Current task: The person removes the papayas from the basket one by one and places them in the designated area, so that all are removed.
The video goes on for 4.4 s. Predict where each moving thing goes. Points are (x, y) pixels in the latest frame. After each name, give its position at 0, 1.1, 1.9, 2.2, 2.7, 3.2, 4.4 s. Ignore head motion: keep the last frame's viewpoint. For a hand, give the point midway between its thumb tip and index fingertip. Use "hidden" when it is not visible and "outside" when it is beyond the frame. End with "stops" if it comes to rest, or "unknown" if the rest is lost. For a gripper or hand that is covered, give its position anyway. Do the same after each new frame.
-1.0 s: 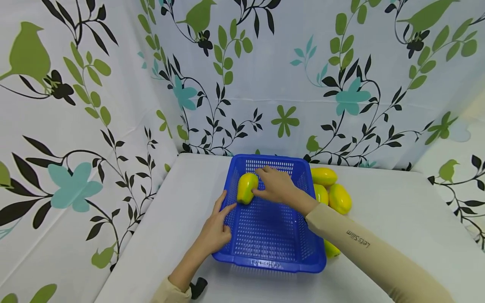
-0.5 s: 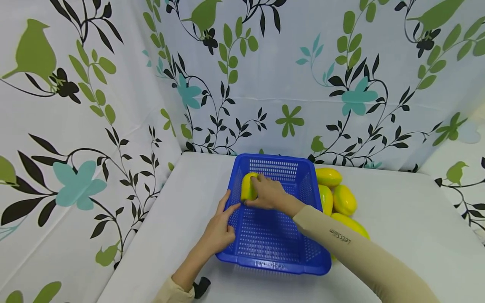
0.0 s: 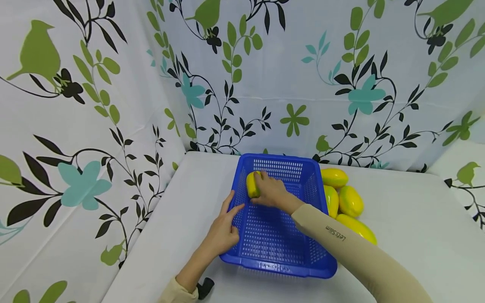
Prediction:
yellow-green papaya: (254, 184) (260, 186) (283, 180) (296, 180) (329, 174) (364, 188) (375, 213)
right hand: (249, 186) (255, 187) (279, 182) (293, 182) (327, 175) (361, 189) (372, 212)

